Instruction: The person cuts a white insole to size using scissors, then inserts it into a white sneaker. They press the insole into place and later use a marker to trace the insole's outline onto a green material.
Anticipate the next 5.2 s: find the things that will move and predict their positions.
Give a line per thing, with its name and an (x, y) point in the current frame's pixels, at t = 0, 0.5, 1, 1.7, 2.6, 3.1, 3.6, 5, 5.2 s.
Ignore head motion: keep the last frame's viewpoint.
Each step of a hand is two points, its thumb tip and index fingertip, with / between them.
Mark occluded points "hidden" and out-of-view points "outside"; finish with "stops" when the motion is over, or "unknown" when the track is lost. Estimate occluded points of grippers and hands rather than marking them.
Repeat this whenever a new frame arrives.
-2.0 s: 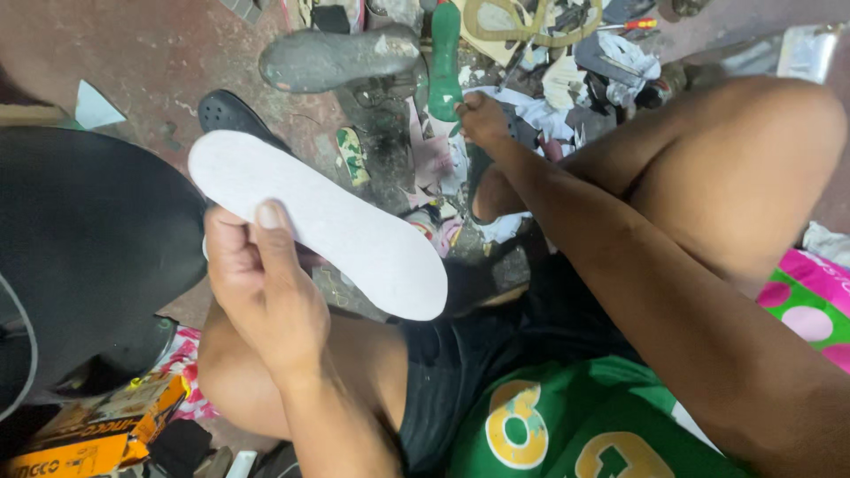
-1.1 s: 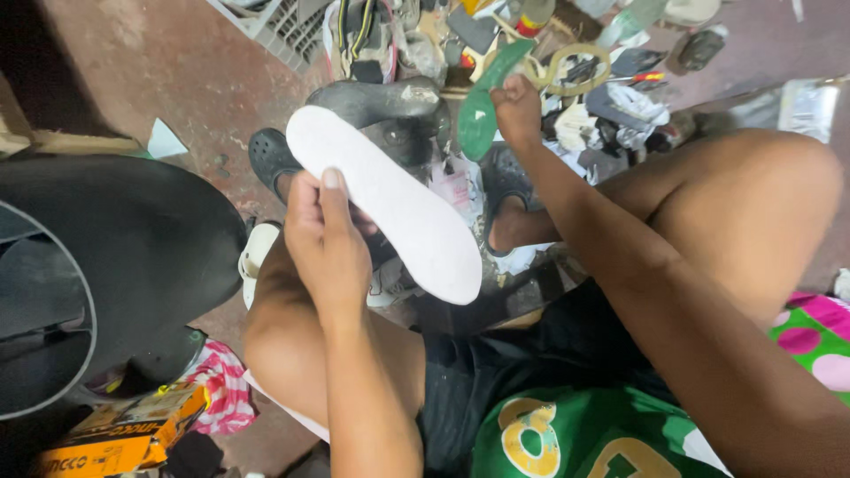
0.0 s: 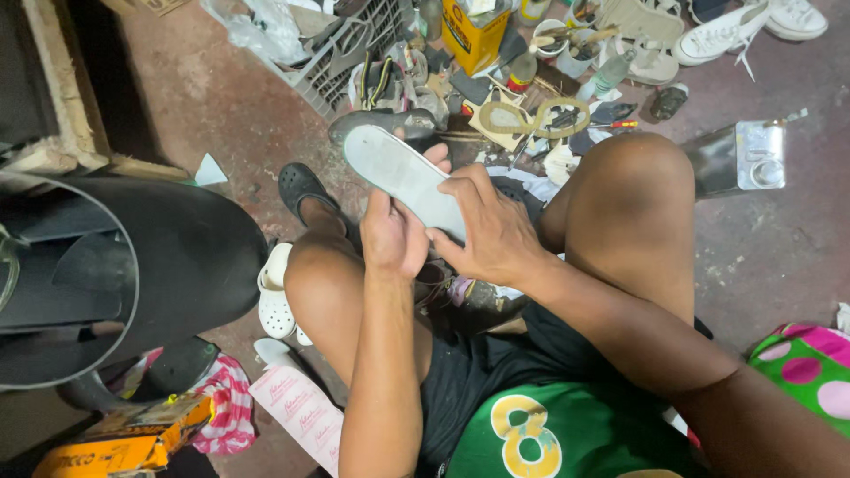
white insole with pink print: (414, 153) (429, 219) (444, 268) (396, 205) (396, 223) (445, 265) (439, 256) hidden hidden
green insole with grey underside: (418, 190) (432, 180) (431, 205) (472, 135) (445, 199) (411, 200) (402, 199) (366, 204) (365, 207)
left hand: (377, 171)/(400, 139) (375, 168)/(413, 149) (359, 162)/(409, 138) (329, 175)/(367, 147) (384, 174)/(385, 172) (359, 165)/(384, 146) (329, 169)/(365, 136) (269, 176)/(307, 139) (259, 188)/(311, 142)
right hand: (430, 239)/(442, 185) (471, 206)/(463, 197) (453, 211)/(443, 192) (465, 209)/(474, 194) (448, 226)/(439, 209) (435, 215)/(435, 203) (442, 215)/(432, 198) (442, 210)/(434, 203) (435, 213)/(420, 217)

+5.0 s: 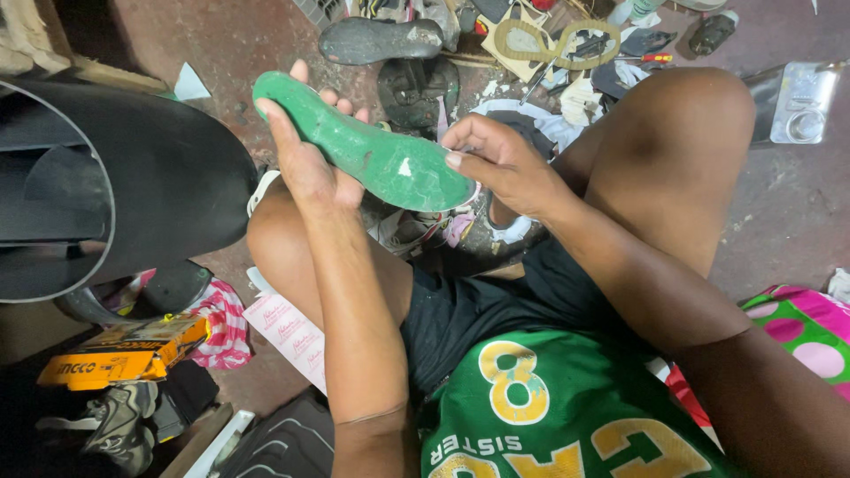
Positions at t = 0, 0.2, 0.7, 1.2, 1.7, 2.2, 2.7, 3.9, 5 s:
green insole with grey underside: (363, 149) (361, 151) (368, 153) (376, 163) (378, 175) (372, 178) (366, 175) (355, 173) (357, 173)
left hand: (249, 111)/(294, 66) (240, 124)/(299, 69) (251, 122)/(303, 72) (243, 129)/(269, 76) (283, 127)/(281, 104) (266, 123)/(270, 101) (258, 103)/(265, 78) (242, 118)/(250, 91) (241, 118)/(248, 89)
right hand: (449, 160)/(440, 150) (441, 163)/(424, 166) (444, 169)/(423, 174) (458, 179)/(431, 171) (464, 184)/(437, 177) (457, 189)/(430, 191) (443, 190)/(423, 207) (435, 208)/(405, 150) (433, 207)/(403, 161)

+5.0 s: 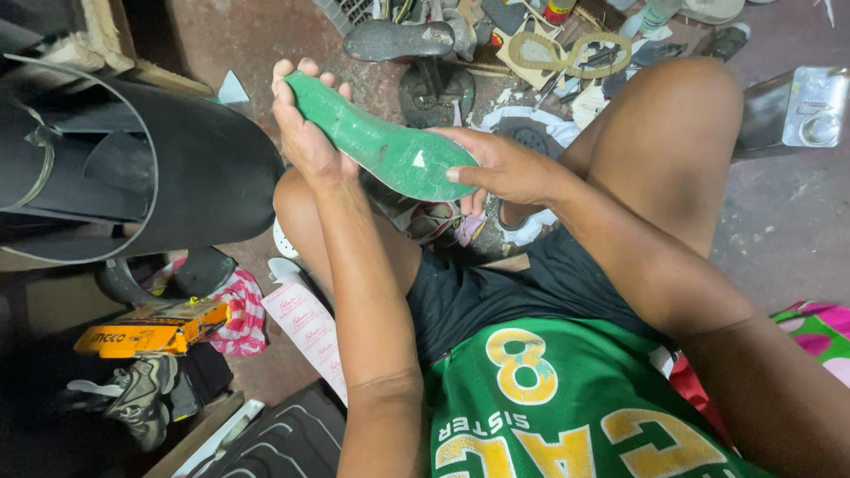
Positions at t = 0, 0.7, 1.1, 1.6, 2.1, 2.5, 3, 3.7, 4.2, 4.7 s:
white insole with pink print: hidden hidden (426, 147) (428, 110) (495, 53) (440, 71) (516, 115) (373, 106) (358, 91) (348, 97)
green insole with grey underside: (379, 143) (383, 135) (402, 132) (420, 119) (389, 128) (486, 174) stops
left hand: (277, 86)/(285, 61) (282, 96)/(289, 72) (293, 80)/(307, 54) (383, 69)/(353, 43) (345, 82)/(326, 47) (424, 77)/(435, 72) (419, 68)/(398, 32) (365, 86)/(361, 69) (355, 82)/(348, 67) (341, 75)/(342, 93)
right hand: (448, 177)/(422, 135) (453, 191)/(427, 149) (481, 170)/(431, 170) (495, 137)/(450, 164) (592, 79)/(508, 94) (558, 95)/(517, 93) (615, 71)/(606, 64) (658, 191)/(647, 193) (613, 199)/(629, 192) (608, 183)/(635, 172)

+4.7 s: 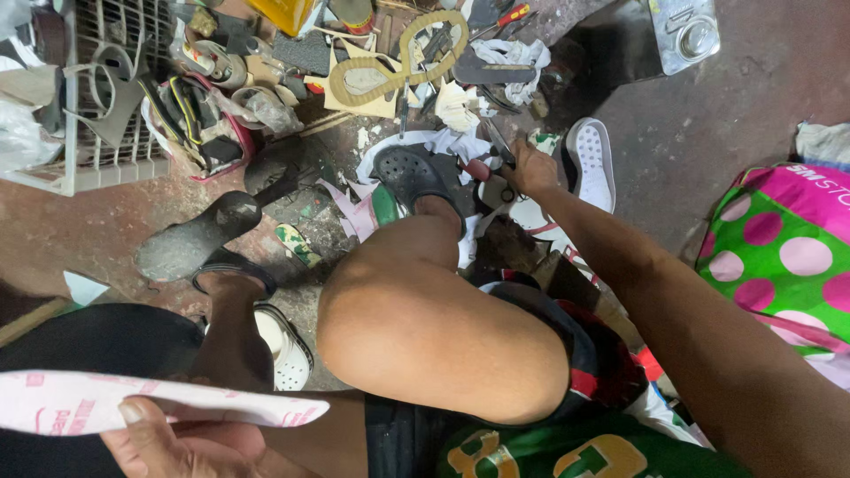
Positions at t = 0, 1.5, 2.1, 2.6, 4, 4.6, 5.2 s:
white insole with pink print: (159, 402) hidden (159, 414) (165, 388) (241, 356) (323, 434) (379, 442)
black marker pen: (402, 113) (402, 113) (402, 113) (402, 113) (420, 134) (343, 298) (388, 266)
black pen cap: hidden hidden hidden hidden hidden (307, 399) (265, 462)
left hand: (128, 405)/(152, 392) (160, 263)/(197, 268) (173, 274)/(197, 272) (187, 303)/(202, 295) (222, 354)/(208, 320) (290, 423)/(306, 399) (371, 431)/(371, 415)
right hand: (501, 171)/(519, 145) (412, 208)/(418, 194) (409, 205)/(415, 191) (415, 190)/(419, 186) (426, 132)/(421, 133) (326, 356)/(328, 347) (363, 338)/(354, 313)

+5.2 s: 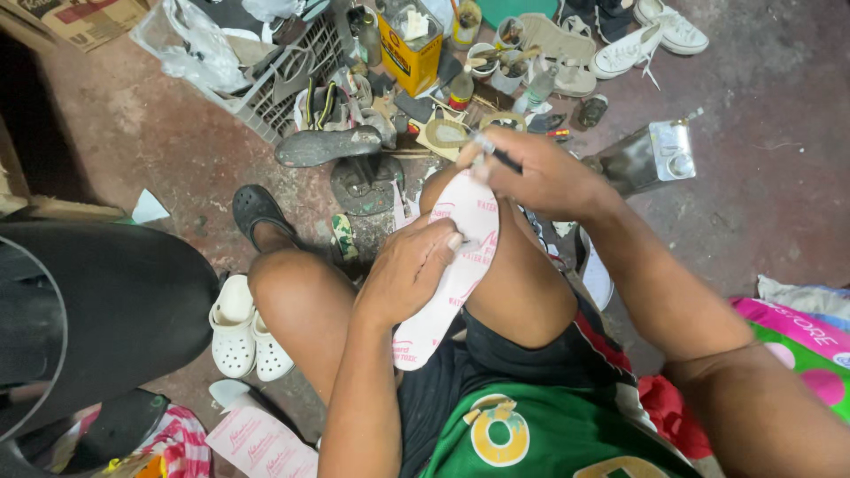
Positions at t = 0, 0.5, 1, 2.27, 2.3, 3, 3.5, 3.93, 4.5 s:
white insole with pink print: (449, 272) (440, 155) (404, 199) (413, 173) (415, 173) (414, 173) (413, 172) (408, 171) (404, 171)
black marker pen: (497, 151) (571, 140) (540, 193) (512, 175) (512, 174) (507, 173) (509, 178) (512, 180) (521, 181)
black pen cap: (386, 224) (347, 252) (393, 249) (385, 198) stops
left hand: (456, 245)/(450, 248) (329, 249)/(340, 243) (376, 228)/(398, 220) (406, 184)/(410, 167) (406, 184)/(410, 167) (409, 183)/(407, 166) (408, 184)/(404, 165) (403, 183)/(401, 165) (397, 182)/(395, 164)
right hand: (478, 171)/(470, 166) (554, 150)/(550, 162) (519, 213)/(514, 220) (481, 197)/(475, 190) (480, 197)/(475, 190) (475, 198)/(472, 187) (477, 202)/(476, 191) (480, 205)/(477, 195) (485, 204)/(485, 193)

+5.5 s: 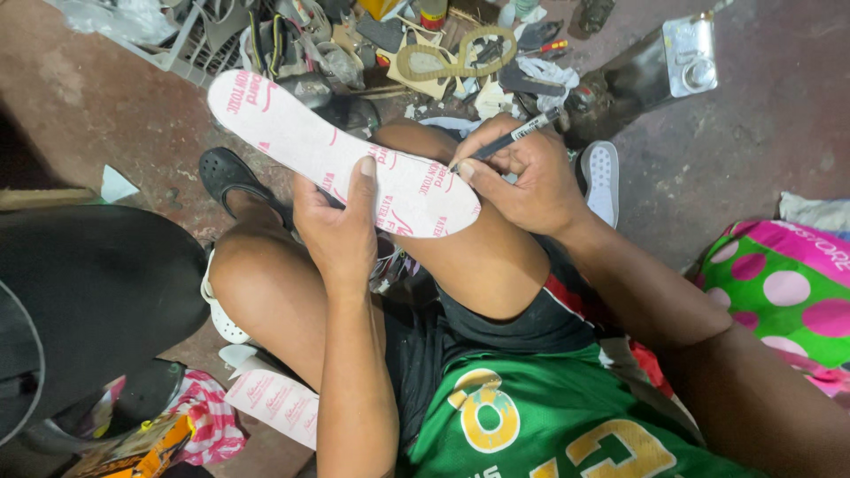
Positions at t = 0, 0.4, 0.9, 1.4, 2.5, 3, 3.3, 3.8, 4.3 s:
white insole with pink print: (343, 159) (337, 156) (329, 159) (325, 165) (340, 184) (346, 188) (339, 192) (341, 198) (371, 226)
black marker pen: (506, 138) (509, 136) (514, 141) (525, 149) (525, 148) (518, 145) (522, 149) (520, 149) (515, 134)
black pen cap: (331, 198) (331, 200) (329, 203) (326, 206) (363, 285) hidden hidden hidden hidden
left hand: (363, 160)/(344, 148) (354, 160)/(337, 153) (345, 162)/(325, 149) (340, 164)/(323, 158) (390, 263)/(385, 274) (439, 177)/(424, 143) (434, 178)/(416, 151) (431, 175)/(407, 151) (427, 176)/(400, 158)
right hand: (466, 164)/(464, 151) (471, 167)/(469, 154) (473, 168)/(473, 155) (484, 170)/(480, 160) (483, 172)/(480, 163) (481, 173)/(477, 162) (480, 175)/(477, 165) (477, 172)/(475, 159) (475, 160)/(472, 149)

